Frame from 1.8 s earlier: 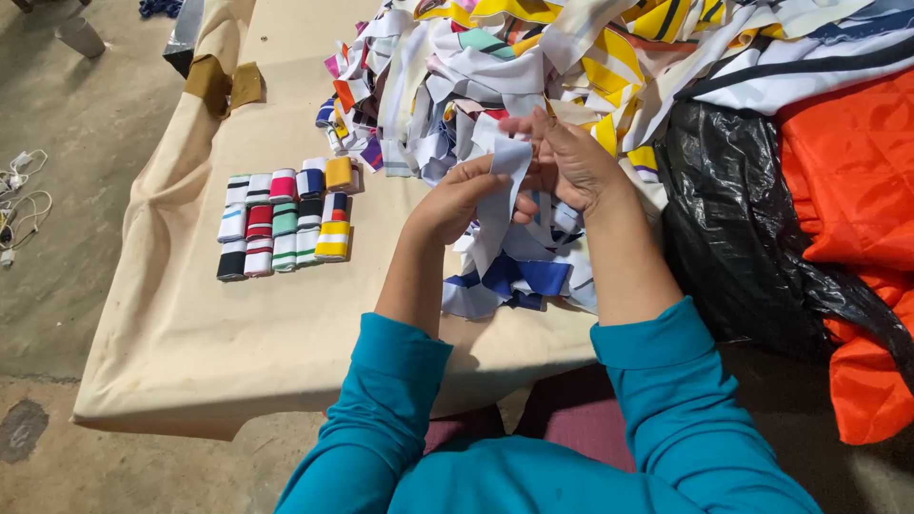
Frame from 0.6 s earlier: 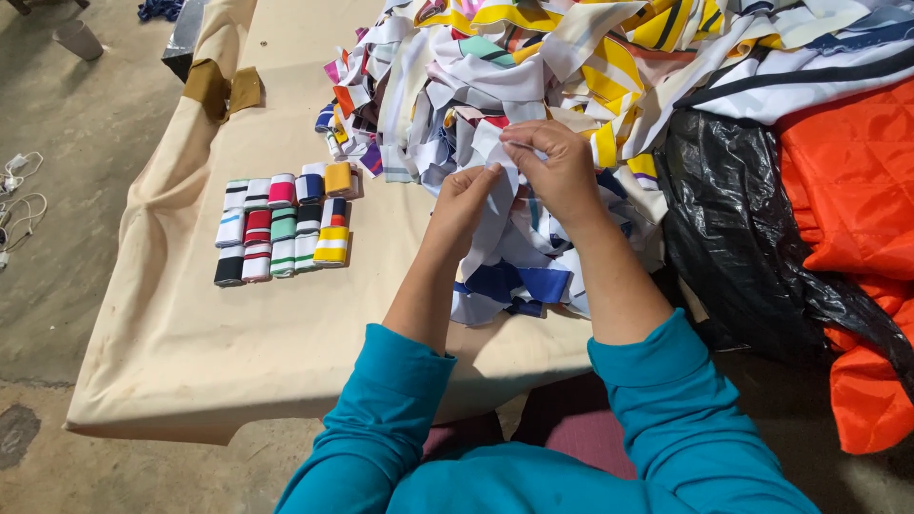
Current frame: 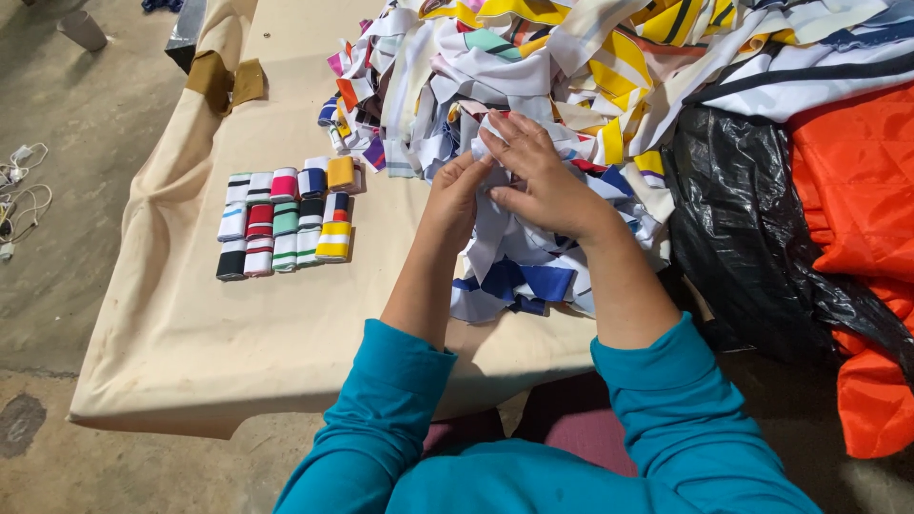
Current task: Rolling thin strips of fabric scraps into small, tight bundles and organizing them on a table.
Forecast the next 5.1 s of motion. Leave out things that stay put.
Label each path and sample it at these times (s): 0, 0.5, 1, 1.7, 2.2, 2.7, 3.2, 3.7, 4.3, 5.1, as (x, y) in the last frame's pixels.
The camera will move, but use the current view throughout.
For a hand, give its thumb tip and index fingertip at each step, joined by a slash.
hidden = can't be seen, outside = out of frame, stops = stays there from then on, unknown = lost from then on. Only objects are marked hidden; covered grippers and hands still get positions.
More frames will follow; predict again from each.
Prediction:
blue and white fabric strip: (494, 174) (503, 171) (509, 160) (495, 169) (492, 169) (499, 160) (506, 156) (497, 169) (499, 162) (505, 159)
left hand: (494, 154)/(504, 150) (498, 169)/(510, 159) (519, 170)/(528, 173) (494, 160)/(503, 172) (481, 161)/(494, 158) (502, 173)/(505, 130) (510, 167)/(518, 177) (494, 157)/(505, 172) (497, 172)/(506, 157) (514, 168)/(524, 181)
right hand: (490, 191)/(479, 135) (509, 145)/(502, 166) (511, 130)/(512, 150) (502, 169)/(495, 156) (504, 167)/(486, 152) (503, 154)/(502, 130) (508, 150)/(510, 142) (499, 169)/(495, 155) (514, 142)/(499, 122) (506, 153)/(509, 152)

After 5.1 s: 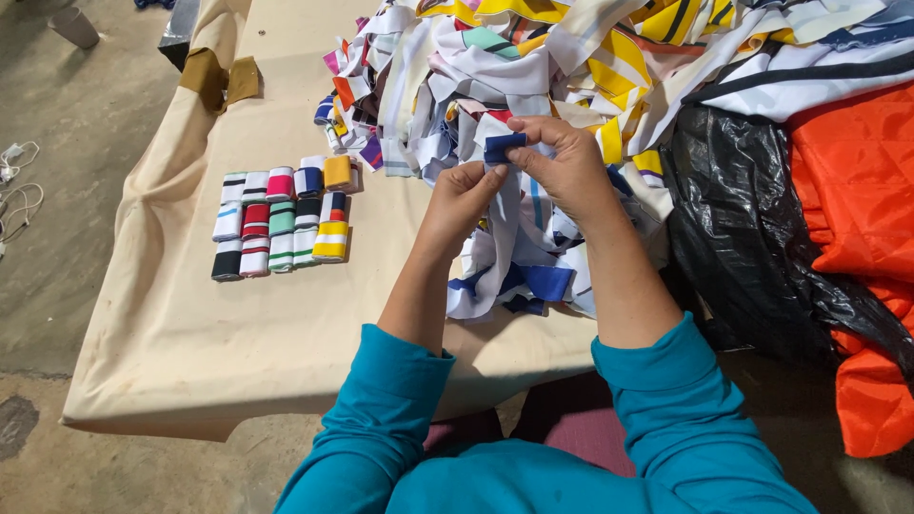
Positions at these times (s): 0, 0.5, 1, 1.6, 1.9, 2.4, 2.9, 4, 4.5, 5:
blue and white fabric strip: (503, 157) (493, 168) (497, 161) (507, 157) (497, 163) (495, 167) (514, 151) (515, 135) (508, 145) (491, 157)
left hand: (511, 166)/(521, 179) (485, 153)/(499, 169) (497, 167)/(501, 136) (502, 177)/(507, 183) (508, 159)/(518, 175) (492, 161)/(501, 165) (519, 196)/(510, 141) (520, 159)/(530, 161) (498, 159)/(511, 166) (483, 156)/(496, 154)
right hand: (503, 151)/(507, 150) (503, 166)/(492, 155) (515, 142)/(506, 126) (510, 146)/(512, 142) (499, 158)/(496, 149) (515, 156)/(487, 150) (518, 142)/(515, 132) (518, 132)/(516, 126) (508, 136)/(509, 128) (509, 153)/(492, 141)

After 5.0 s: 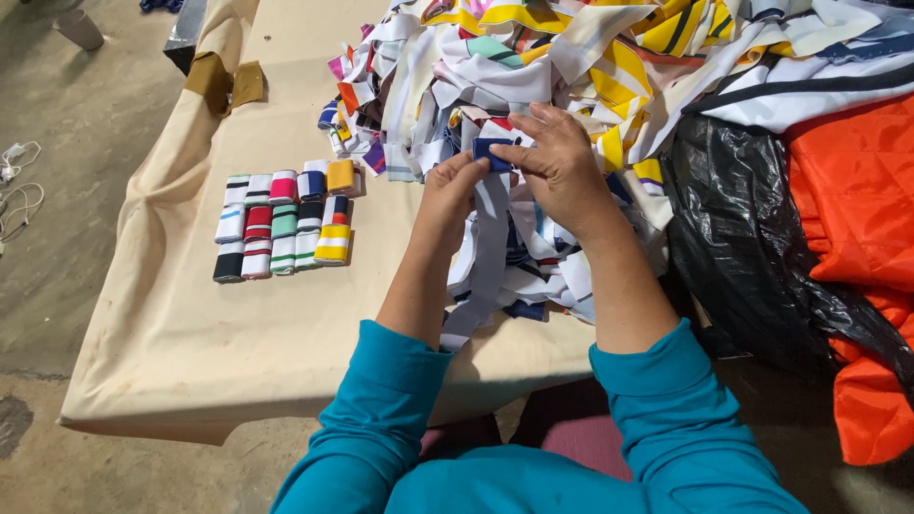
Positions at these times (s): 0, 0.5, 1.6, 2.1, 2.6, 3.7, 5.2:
blue and white fabric strip: (494, 163) (506, 160) (491, 167) (504, 165) (513, 151) (497, 166) (493, 163)
left hand: (486, 162)/(499, 161) (506, 166)/(499, 119) (475, 165)/(491, 169) (499, 172)/(490, 119) (511, 179)/(519, 175) (500, 174)/(507, 141) (493, 168)/(504, 157)
right hand: (512, 159)/(496, 147) (506, 162)/(500, 150) (508, 167)/(491, 154) (503, 166)/(500, 156) (515, 143)/(517, 130) (515, 148)/(506, 122) (513, 145)/(504, 119)

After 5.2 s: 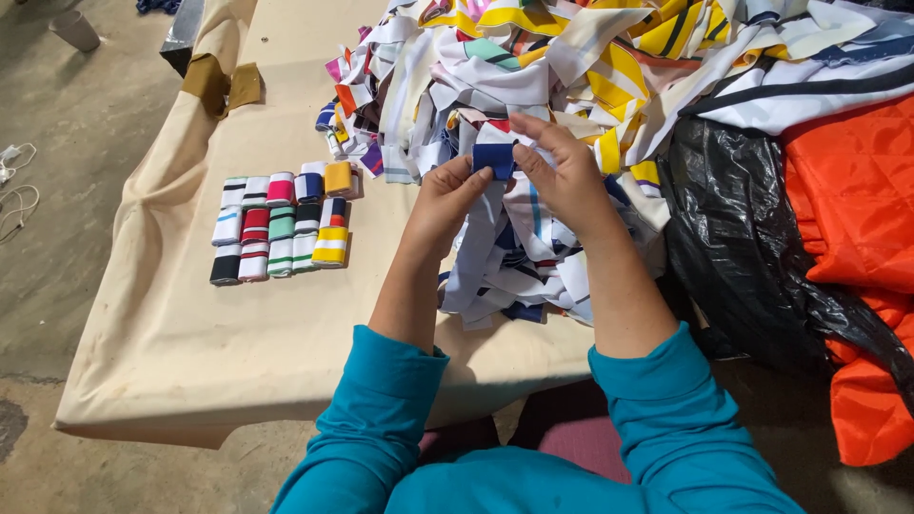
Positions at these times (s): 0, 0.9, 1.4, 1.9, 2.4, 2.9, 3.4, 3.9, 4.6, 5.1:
blue and white fabric strip: (494, 164) (508, 153) (489, 165) (500, 164) (513, 148) (488, 168) (501, 164) (546, 130) (537, 133) (520, 141)
left hand: (494, 169)/(504, 158) (505, 170)/(515, 184) (473, 154)/(485, 179) (504, 172)/(507, 136) (508, 174)/(517, 176) (463, 134)/(487, 146) (503, 171)/(510, 154) (512, 257)/(526, 239) (442, 200)/(453, 211) (516, 169)/(527, 169)
right hand: (514, 147)/(505, 121) (513, 147)/(516, 142) (503, 166)/(493, 149) (500, 168)/(495, 153) (515, 144)/(518, 131) (501, 171)/(491, 153) (497, 168)/(494, 151) (558, 117)/(556, 105) (545, 126)/(541, 108) (527, 136)/(526, 134)

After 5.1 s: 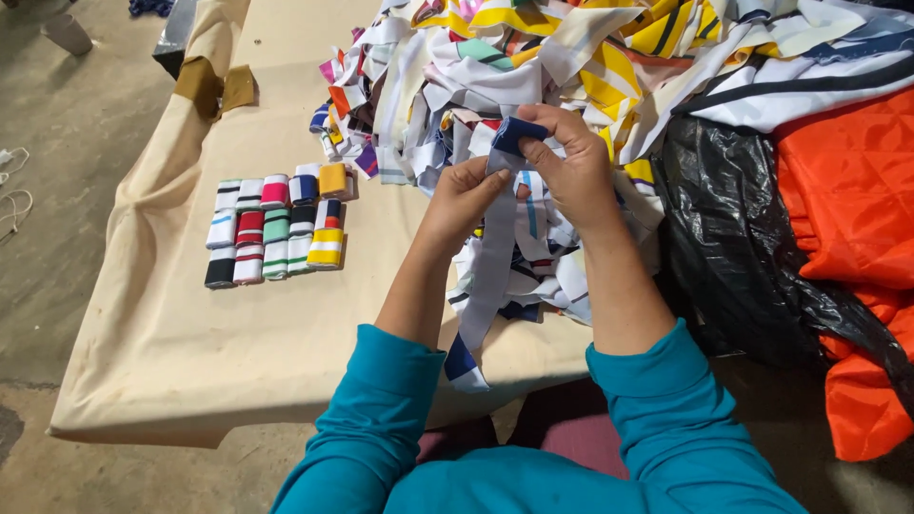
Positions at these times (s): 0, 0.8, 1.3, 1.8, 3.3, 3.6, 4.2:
blue and white fabric strip: (513, 144) (492, 165) (500, 167) (503, 160) (501, 159) (494, 160) (484, 173)
left hand: (509, 172)/(520, 171) (487, 163)/(473, 191) (507, 178)/(512, 167) (505, 176)/(517, 189) (500, 177)/(510, 176) (484, 177)/(497, 189) (493, 168)/(503, 162)
right hand: (519, 139)/(518, 138) (516, 156)/(491, 141) (496, 173)/(495, 149) (503, 158)/(507, 143) (496, 155)/(499, 148) (495, 159)/(501, 153) (507, 155)/(491, 131)

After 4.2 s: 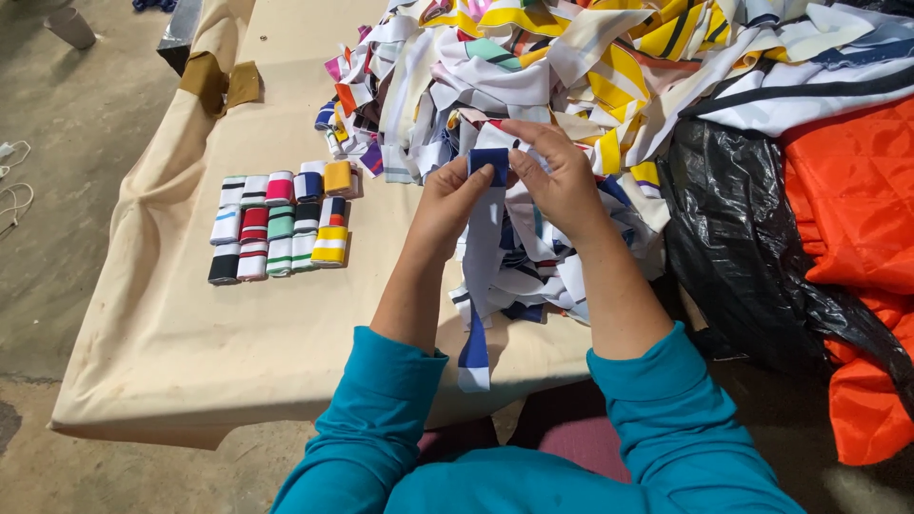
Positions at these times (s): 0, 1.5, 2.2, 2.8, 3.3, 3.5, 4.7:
blue and white fabric strip: (490, 170) (489, 166) (506, 155) (489, 167) (498, 164) (500, 165) (498, 156)
left hand: (498, 165)/(508, 160) (482, 160)/(492, 169) (506, 178)/(511, 178) (476, 165)/(488, 175) (494, 172)/(505, 172) (500, 172)/(506, 178) (495, 174)/(506, 182)
right hand: (513, 152)/(498, 128) (505, 166)/(488, 152) (497, 167)/(498, 143) (505, 167)/(488, 149) (493, 178)/(493, 152) (498, 171)/(501, 154) (499, 164)/(504, 148)

